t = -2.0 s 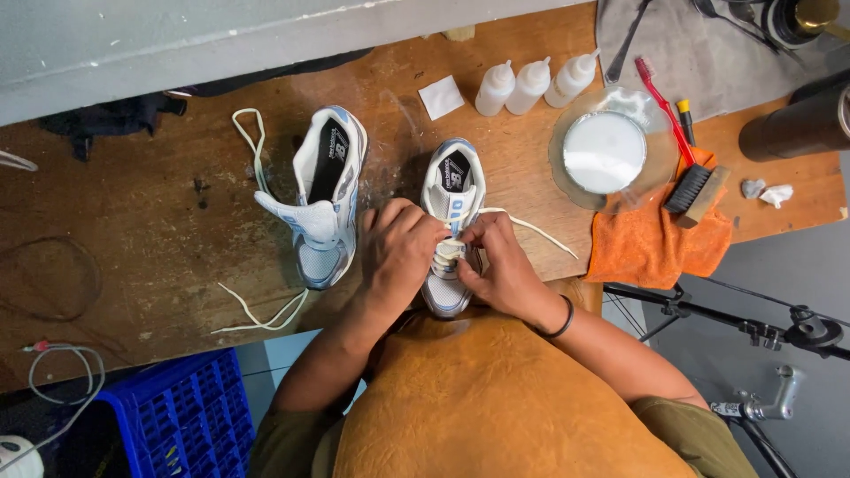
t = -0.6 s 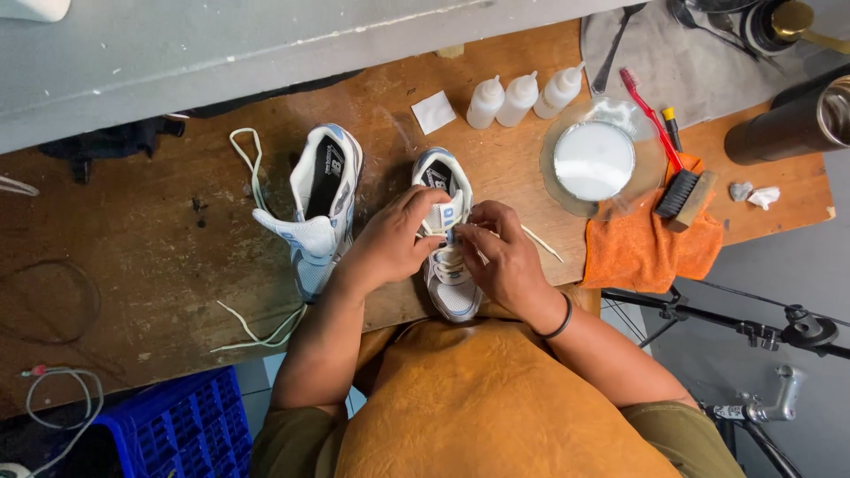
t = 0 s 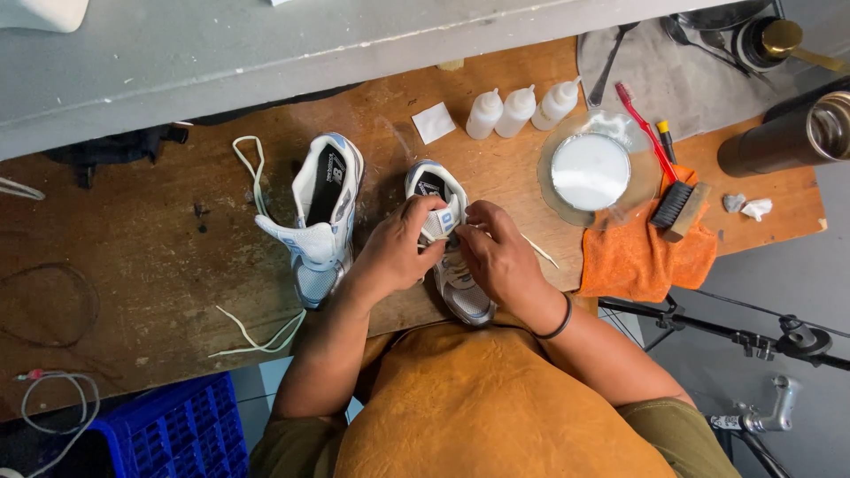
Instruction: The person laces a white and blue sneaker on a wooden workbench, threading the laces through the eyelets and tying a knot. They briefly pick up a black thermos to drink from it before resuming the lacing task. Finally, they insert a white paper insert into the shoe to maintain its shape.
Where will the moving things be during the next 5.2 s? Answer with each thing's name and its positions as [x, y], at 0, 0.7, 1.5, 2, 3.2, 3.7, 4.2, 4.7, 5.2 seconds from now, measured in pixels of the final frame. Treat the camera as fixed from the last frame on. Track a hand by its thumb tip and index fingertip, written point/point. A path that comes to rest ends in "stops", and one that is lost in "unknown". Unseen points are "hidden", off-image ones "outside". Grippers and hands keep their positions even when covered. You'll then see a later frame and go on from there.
left hand: [443, 243]/[444, 202] [438, 245]/[445, 209] [432, 253]/[434, 204] [435, 240]/[440, 213] [438, 248]/[436, 244] [447, 262]/[435, 256] stops
right hand: [466, 234]/[462, 230] [456, 241]/[460, 234] [455, 247]/[463, 243] [481, 234]/[477, 231] [482, 247]/[472, 244] [470, 250]/[470, 247] [478, 253]/[484, 247] [472, 258]/[464, 252] [471, 243]/[478, 252]

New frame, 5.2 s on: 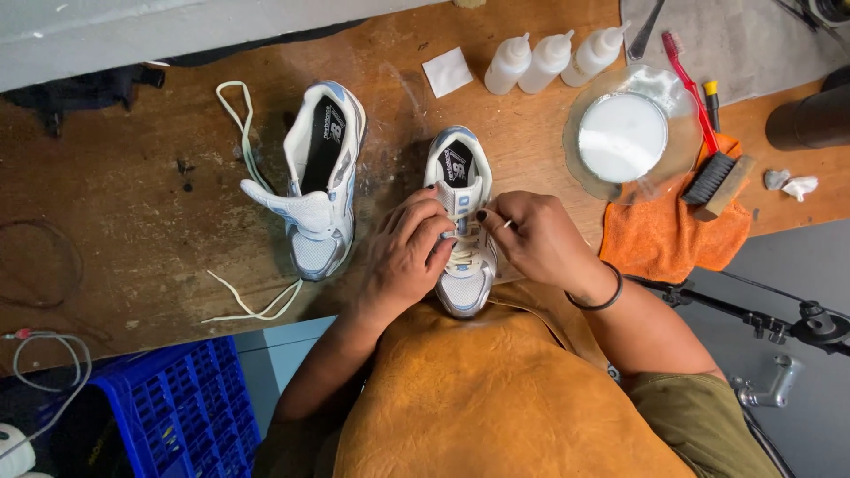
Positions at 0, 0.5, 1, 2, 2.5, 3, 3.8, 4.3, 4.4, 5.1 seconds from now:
white and blue sneaker: [461, 222] [462, 220] [462, 220] [471, 226] stops
cream shoelace: [464, 240] [466, 240] [464, 236] [475, 236] [481, 238] [476, 238] [487, 236] [486, 238] stops
left hand: [455, 233]/[452, 227] [457, 233]/[450, 229] [457, 235]/[450, 232] [469, 208]/[483, 185] [468, 206]/[485, 197] [468, 205]/[486, 201] [483, 208]/[479, 212] [484, 212]/[480, 215] [485, 211]/[481, 215] [471, 212]/[473, 212]
right hand: [486, 214]/[492, 223] [486, 231]/[503, 243] [497, 215]/[506, 216] [509, 223]/[506, 210] [508, 223]/[507, 215] [498, 222]/[498, 218] [495, 209]/[495, 201] [493, 210]/[496, 207] [492, 208]/[493, 206] [488, 205]/[490, 205]

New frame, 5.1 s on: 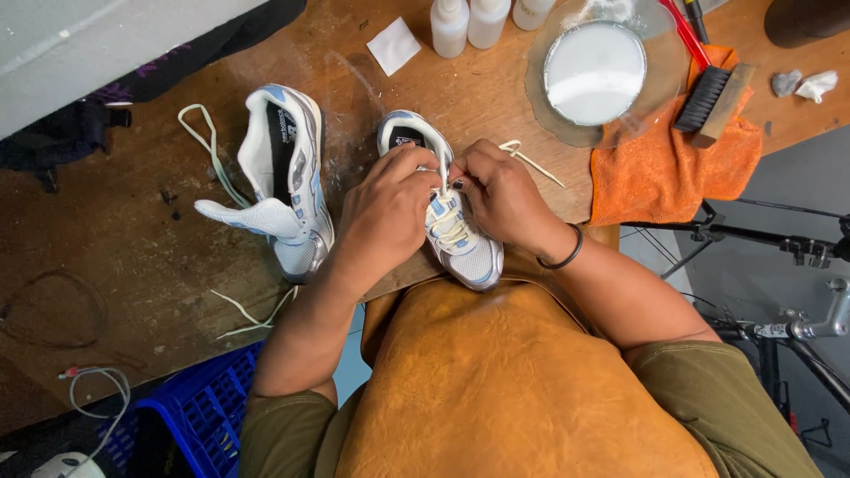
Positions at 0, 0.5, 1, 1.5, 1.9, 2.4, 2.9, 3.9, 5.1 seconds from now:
cream shoelace: [450, 216] [449, 212] [450, 197] [440, 209] [443, 213] [444, 210] [427, 204] [445, 219] [416, 211]
left hand: [431, 188]/[435, 188] [423, 196]/[435, 186] [433, 188]/[436, 185] [411, 178]/[419, 166] [420, 186]/[436, 183] [427, 181]/[430, 182] [309, 190]/[319, 183] [431, 193]/[433, 184] [303, 190]/[317, 184]
right hand: [451, 178]/[453, 177] [456, 181]/[455, 174] [453, 194]/[455, 191] [456, 183]/[461, 189] [461, 183]/[462, 190] [457, 183]/[464, 192] [467, 185]/[464, 182] [466, 198]/[464, 195] [454, 209]/[448, 208]

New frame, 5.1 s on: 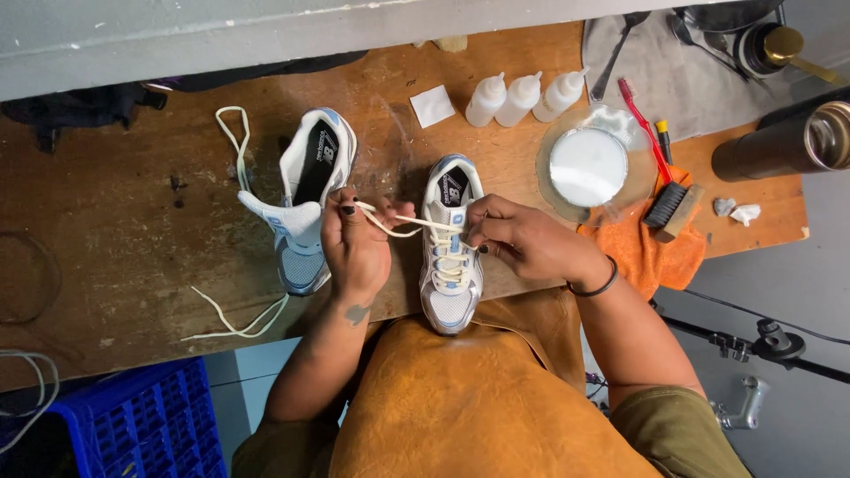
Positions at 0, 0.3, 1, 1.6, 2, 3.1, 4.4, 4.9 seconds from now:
cream shoelace: [444, 243] [448, 245] [465, 242] [446, 244] [435, 248] [448, 244] [445, 250] [444, 250]
black thermos cup: [784, 146] [784, 146] [784, 146] [815, 145] [831, 155] [654, 306] hidden hidden
left hand: [345, 203]/[357, 201] [352, 212]/[362, 209] [328, 237]/[321, 228] [358, 251]/[359, 234] [368, 267]/[367, 240] [383, 246]/[385, 226] stops
right hand: [477, 248]/[471, 246] [489, 249]/[471, 237] [555, 233]/[548, 219] [794, 139]/outside [799, 154]/outside [636, 339]/[668, 289] unknown

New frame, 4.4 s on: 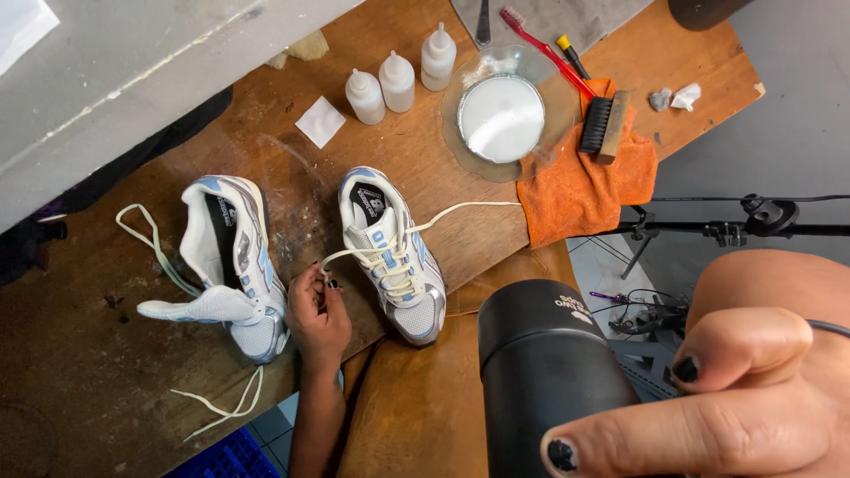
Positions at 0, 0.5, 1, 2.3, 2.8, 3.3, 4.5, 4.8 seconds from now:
black thermos cup: hidden hidden [582, 368] hidden hidden [607, 371] [686, 17] outside

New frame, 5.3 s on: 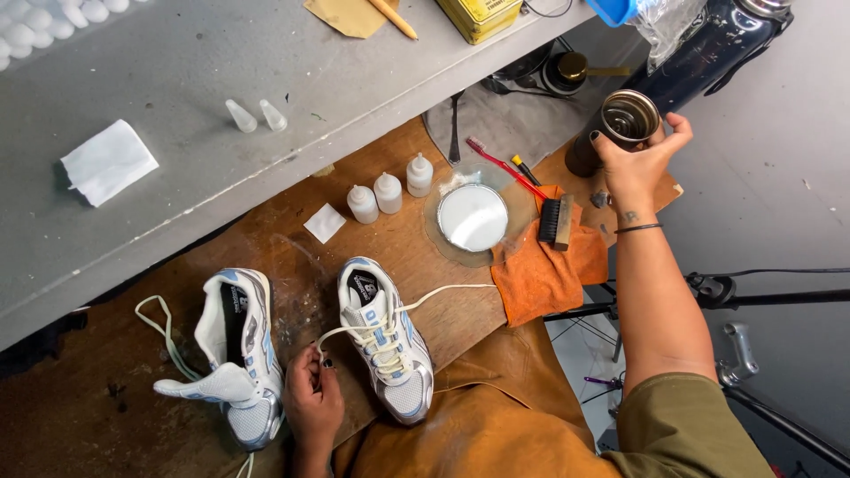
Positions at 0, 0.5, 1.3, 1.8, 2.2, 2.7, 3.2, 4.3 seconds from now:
white and blue sneaker: [384, 340] [384, 340] [384, 340] [384, 340] [380, 331] [385, 333] [375, 336] [362, 351]
cream shoelace: [381, 339] [385, 333] [355, 348] [365, 356] [377, 351] [375, 357] [368, 348] [348, 363]
left hand: [323, 365]/[313, 348] [275, 423]/[270, 409] [241, 461]/[263, 444] [340, 361]/[330, 340] [341, 315]/[346, 338] [340, 324]/[344, 340] [335, 349]/[334, 346] [310, 392]/[311, 396]
right hand: [602, 131]/[661, 117] [615, 145]/[675, 131] [376, 340]/[358, 340] [492, 308]/[475, 315] [378, 323]/[368, 316] [353, 319]/[355, 319] [353, 324]/[349, 323] [350, 339]/[332, 336]

